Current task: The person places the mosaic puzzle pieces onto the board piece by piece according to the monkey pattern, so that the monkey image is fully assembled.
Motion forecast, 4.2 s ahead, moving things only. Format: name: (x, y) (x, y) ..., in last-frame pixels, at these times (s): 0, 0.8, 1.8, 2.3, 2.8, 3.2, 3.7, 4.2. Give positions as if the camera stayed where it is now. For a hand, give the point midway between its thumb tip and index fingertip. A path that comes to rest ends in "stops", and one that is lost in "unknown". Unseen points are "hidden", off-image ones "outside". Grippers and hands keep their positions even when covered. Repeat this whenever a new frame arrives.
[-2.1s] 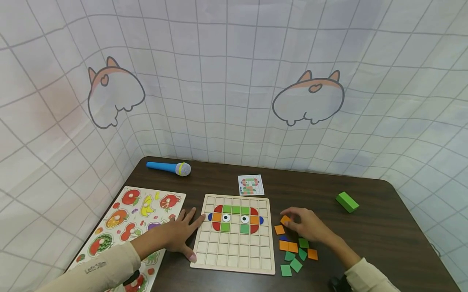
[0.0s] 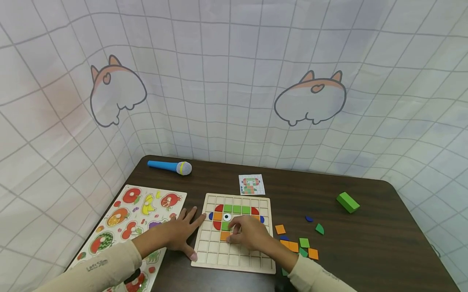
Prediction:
orange square tile: (280, 230) (280, 230) (280, 227) (280, 226) (279, 226) (273, 224) (258, 233) (246, 238)
right hand: (228, 231) (273, 224) (275, 223) (274, 222) (271, 222) (266, 224) (254, 230) (243, 236)

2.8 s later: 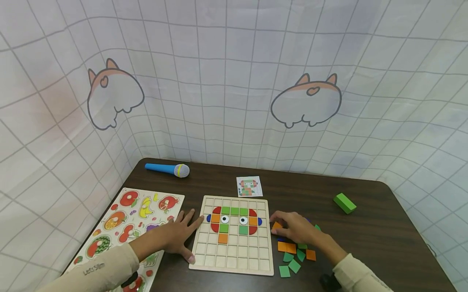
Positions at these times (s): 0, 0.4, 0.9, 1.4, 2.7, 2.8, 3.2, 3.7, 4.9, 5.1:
orange square tile: (276, 227) (270, 226) (256, 234) (244, 240) (233, 239) stops
right hand: (268, 223) (263, 225) (252, 231) (241, 238) (233, 237) (233, 237) (234, 236) (261, 233) (304, 249) (305, 249)

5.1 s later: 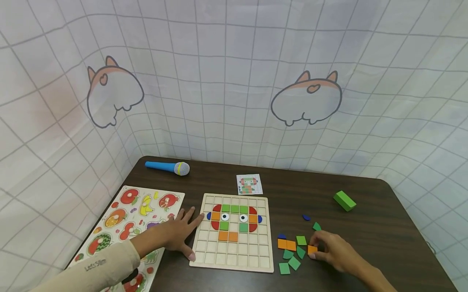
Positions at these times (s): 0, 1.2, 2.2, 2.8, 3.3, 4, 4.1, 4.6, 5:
orange square tile: (312, 251) (259, 244) (234, 245) stops
right hand: (305, 247) (254, 242) (232, 244) (231, 245) (244, 239) (285, 241) (285, 241) (285, 240) (279, 235)

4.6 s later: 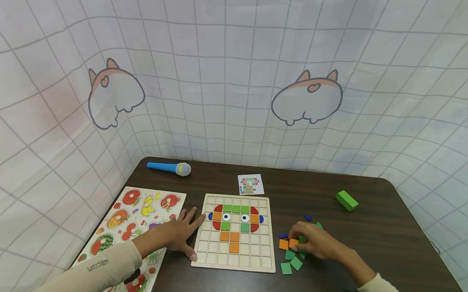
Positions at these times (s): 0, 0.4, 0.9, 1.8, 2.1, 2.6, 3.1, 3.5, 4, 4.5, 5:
orange square tile: (293, 243) (290, 239) (272, 245) (237, 260) (235, 259) stops
right hand: (287, 240) (281, 235) (264, 244) (234, 257) stops

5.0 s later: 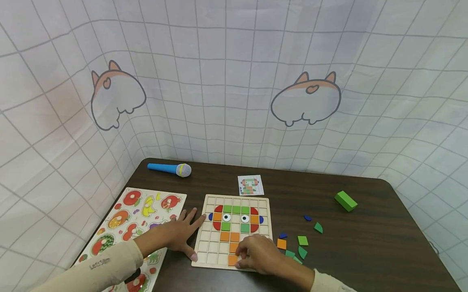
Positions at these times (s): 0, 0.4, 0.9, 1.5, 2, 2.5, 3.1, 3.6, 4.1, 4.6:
right hand: (235, 256) (237, 255) (269, 235) (309, 221) (310, 222) (309, 220) (291, 236) (291, 258) stops

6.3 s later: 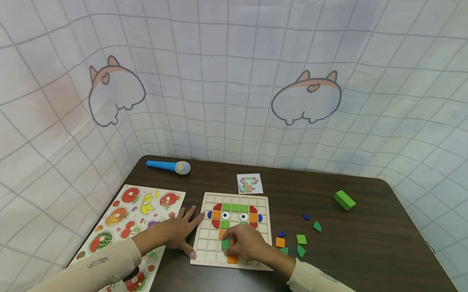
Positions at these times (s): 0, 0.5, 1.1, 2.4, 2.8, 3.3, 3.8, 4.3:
green square tile: (284, 267) (284, 267) (284, 267) (286, 273) (268, 267) (233, 259) (225, 253) (222, 255)
right hand: (223, 243) (223, 243) (241, 238) (278, 269) (261, 266) (229, 257) (221, 252) (221, 253)

